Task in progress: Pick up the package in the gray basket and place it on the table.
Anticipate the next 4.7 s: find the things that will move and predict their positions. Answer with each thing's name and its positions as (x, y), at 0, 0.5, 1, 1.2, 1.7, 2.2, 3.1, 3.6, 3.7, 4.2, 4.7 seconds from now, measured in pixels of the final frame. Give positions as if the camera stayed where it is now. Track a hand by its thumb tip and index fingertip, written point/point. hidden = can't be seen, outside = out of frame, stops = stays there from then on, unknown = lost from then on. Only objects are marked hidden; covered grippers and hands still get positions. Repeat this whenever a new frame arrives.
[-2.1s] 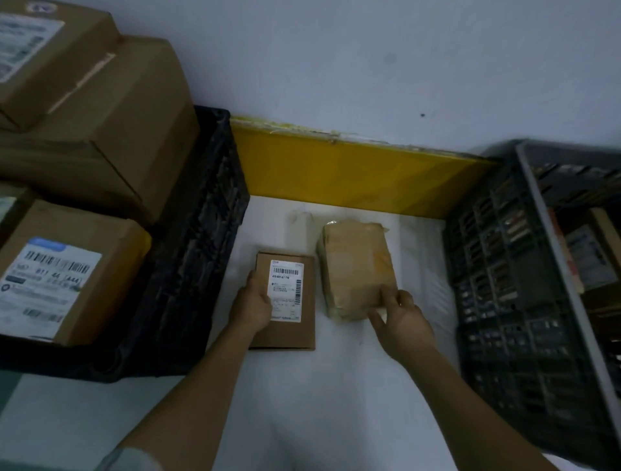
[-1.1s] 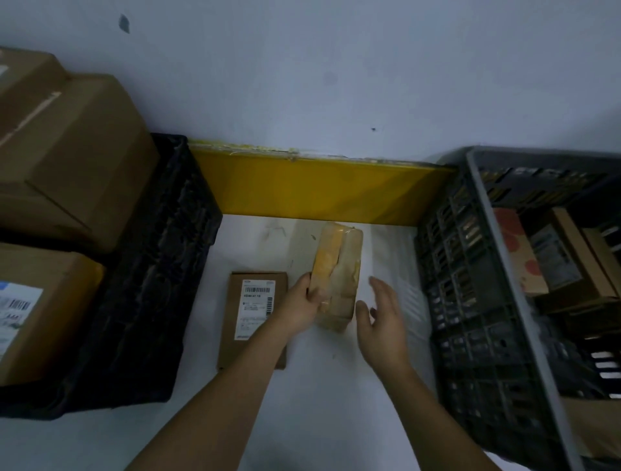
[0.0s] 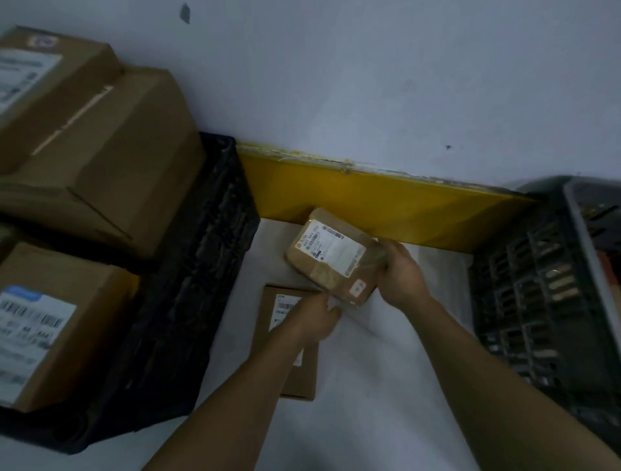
tape-wrapped brown box: (336, 255) (294, 248) (285, 244) stops
flat brown labeled box with handwriting: outside outside outside outside outside outside outside (428, 245) (384, 269) (369, 349) (345, 350)
flat brown labeled box with handwriting: outside outside outside outside outside outside outside outside (578, 276) (446, 357) (415, 355)
left hand: (341, 305)/(336, 310) (291, 286)/(282, 256) (382, 254)/(366, 222) (497, 266)/(478, 223) outside outside outside (394, 253)/(373, 228) (351, 278)/(335, 251) (341, 346)/(333, 321) (337, 383)/(329, 337)
right hand: (371, 266)/(376, 245) (327, 262)/(328, 225) (429, 266)/(446, 233) (569, 302)/(589, 270) outside outside outside outside (583, 298)/(589, 239) (456, 372)/(453, 340) (416, 386)/(446, 346)

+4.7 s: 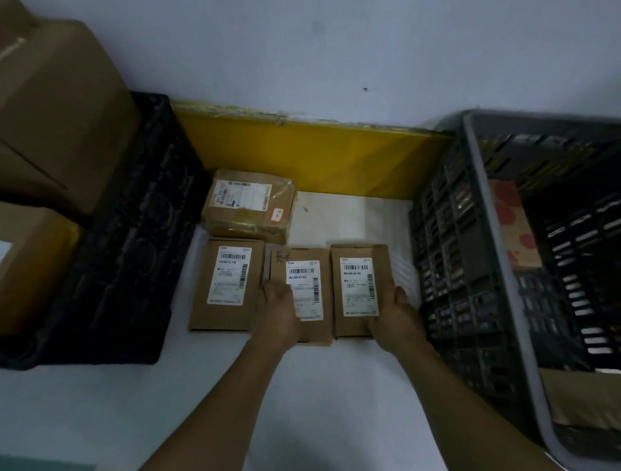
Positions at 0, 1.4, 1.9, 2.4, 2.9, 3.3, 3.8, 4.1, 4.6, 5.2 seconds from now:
cardboard box with red dots: (513, 225) (501, 221) (510, 217) (611, 175) outside outside (387, 247) (291, 348) (270, 381) (252, 380)
left hand: (295, 322)/(286, 284) (526, 236)/(499, 199) (511, 246)/(475, 235) (534, 190)/(524, 198) outside/(584, 138) outside/(556, 124) (333, 223)/(264, 188) (254, 344)/(247, 344) (236, 381)/(220, 387) (411, 286)/(375, 236)
right hand: (366, 318)/(391, 280) (501, 261)/(501, 241) (524, 258)/(530, 245) outside outside outside (469, 251)/(452, 214) (346, 309)/(328, 300) (307, 349)/(297, 337) (468, 318)/(471, 263)

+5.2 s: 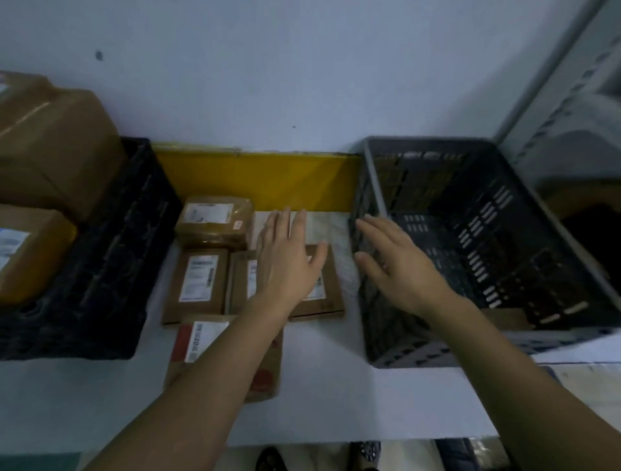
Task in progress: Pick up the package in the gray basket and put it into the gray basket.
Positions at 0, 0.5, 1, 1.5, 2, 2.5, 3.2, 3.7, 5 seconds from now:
small brown box with red-edged sticker: (505, 320) (505, 320) (469, 312) (458, 294) (493, 197) (474, 162) (388, 217) (381, 223) (403, 222)
left hand: (323, 241)/(300, 215) (474, 254)/(455, 221) (455, 259)/(435, 237) (440, 255)/(424, 243) (451, 193)/(425, 185) (445, 176)/(419, 161) (395, 210)/(370, 179) (392, 212)/(370, 179) (274, 276)/(255, 246)
right hand: (360, 257)/(362, 224) (466, 313)/(452, 274) (453, 321)/(422, 285) (450, 315)/(422, 271) (510, 196)/(519, 165) (491, 192)/(489, 171) (399, 226)/(403, 206) (380, 258)/(389, 220) (302, 246)/(320, 219)

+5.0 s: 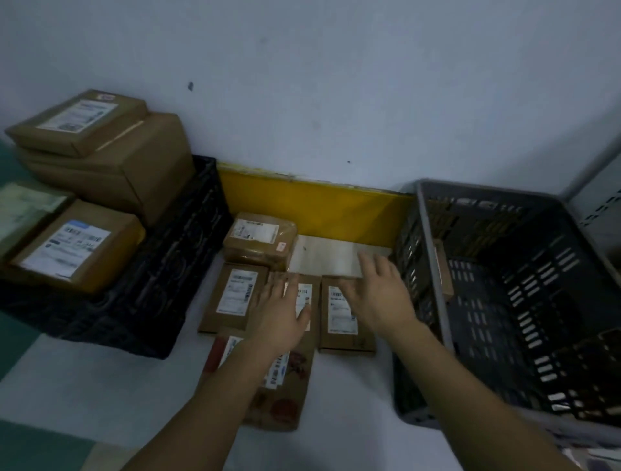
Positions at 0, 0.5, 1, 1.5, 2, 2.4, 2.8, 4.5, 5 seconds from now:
flat brown labeled box with handwriting: (296, 306) (296, 306) (296, 306) (296, 306) (296, 306) (296, 309) (287, 299) (478, 279) (477, 296)
flat brown labeled box with handwriting: (345, 315) (345, 315) (346, 316) (353, 284) (285, 261) (256, 276) (250, 279) (466, 213) (486, 217)
left hand: (309, 305)/(294, 272) (315, 316)/(302, 287) (317, 315)/(306, 288) (323, 296)/(311, 282) (258, 268)/(256, 264) (229, 284)/(227, 278) (223, 286)/(221, 280) (429, 220)/(424, 218) (449, 221)/(439, 216)
right hand: (341, 281)/(361, 255) (344, 340)/(372, 316) (341, 348)/(383, 327) (363, 309)/(369, 298) (313, 316)/(332, 318) (288, 342)/(310, 340) (291, 332)/(299, 337) (480, 294)/(488, 291) (501, 293)/(497, 297)

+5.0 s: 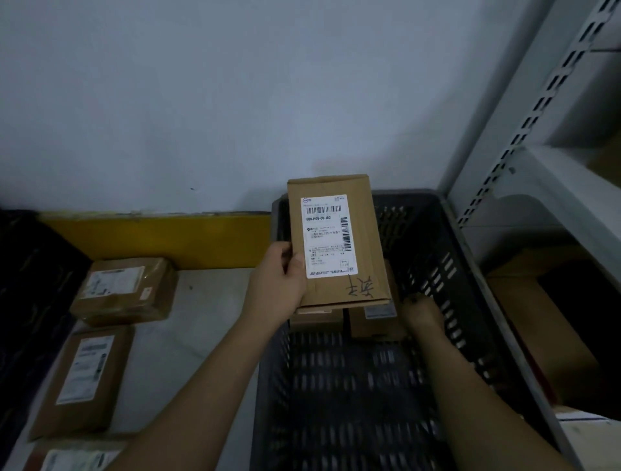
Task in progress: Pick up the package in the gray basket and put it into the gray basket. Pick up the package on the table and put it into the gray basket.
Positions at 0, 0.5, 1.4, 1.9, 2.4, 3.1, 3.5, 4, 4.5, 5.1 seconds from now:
flat brown labeled box: (83, 380) (83, 380) (83, 380) (83, 380) (83, 380) (83, 380) (114, 361) (109, 371) (123, 359) (106, 345)
flat brown labeled box with handwriting: (377, 313) (377, 331) (377, 331) hidden hidden hidden hidden hidden hidden hidden
flat brown labeled box with handwriting: (338, 242) (383, 261) (374, 291) (367, 301) stops
cardboard box with red dots: (78, 456) (78, 456) (78, 456) (78, 456) (78, 456) (140, 456) (179, 379) (194, 365) (193, 369) (120, 373)
left hand: (298, 253)/(294, 244) (349, 276)/(338, 251) (278, 273)/(263, 252) (116, 362)/(109, 330) outside/(24, 439) (84, 408)/(94, 404) (112, 406)/(119, 379) (85, 415)/(88, 409) (97, 391)/(89, 382) (74, 366)/(79, 354)
right hand: (405, 303)/(405, 305) (411, 286)/(413, 267) (377, 293)/(396, 279) (175, 309)/(205, 263) outside/(117, 402) (179, 401)/(187, 409) (202, 363)/(213, 386) (210, 359)/(222, 381) (201, 368)/(216, 373) (124, 387)/(162, 352)

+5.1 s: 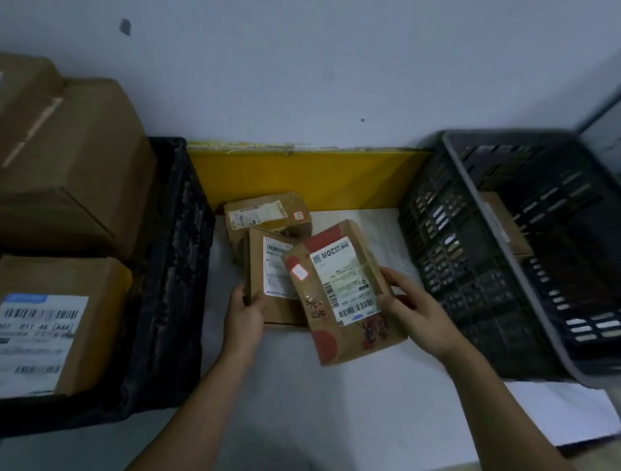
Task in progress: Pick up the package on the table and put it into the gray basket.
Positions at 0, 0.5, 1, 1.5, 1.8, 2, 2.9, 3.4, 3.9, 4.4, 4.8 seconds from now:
flat brown labeled box: (277, 277) (349, 251) (483, 217) (535, 200) (529, 190) (523, 190) (571, 170) (473, 213) (455, 218) (500, 225) (500, 225)
cardboard box with red dots: (344, 290) (455, 229) outside (543, 220) (516, 214) (511, 217) (536, 206) stops
left hand: (261, 295)/(257, 284) (311, 264)/(308, 247) (433, 231)/(437, 220) (480, 214)/(473, 199) (481, 204)/(469, 190) (480, 204)/(469, 190) (520, 185)/(495, 171) (492, 231)/(466, 200) (487, 231)/(462, 205) (432, 236)/(398, 212) (321, 290)/(293, 264)
right hand: (381, 296)/(380, 270) (510, 245)/(511, 217) outside (587, 215)/(565, 220) (548, 207)/(534, 211) (536, 213)/(533, 196) (572, 204)/(578, 166) (473, 230)/(480, 202) (442, 252)/(463, 218) (497, 203)/(492, 191) (393, 248)/(398, 223)

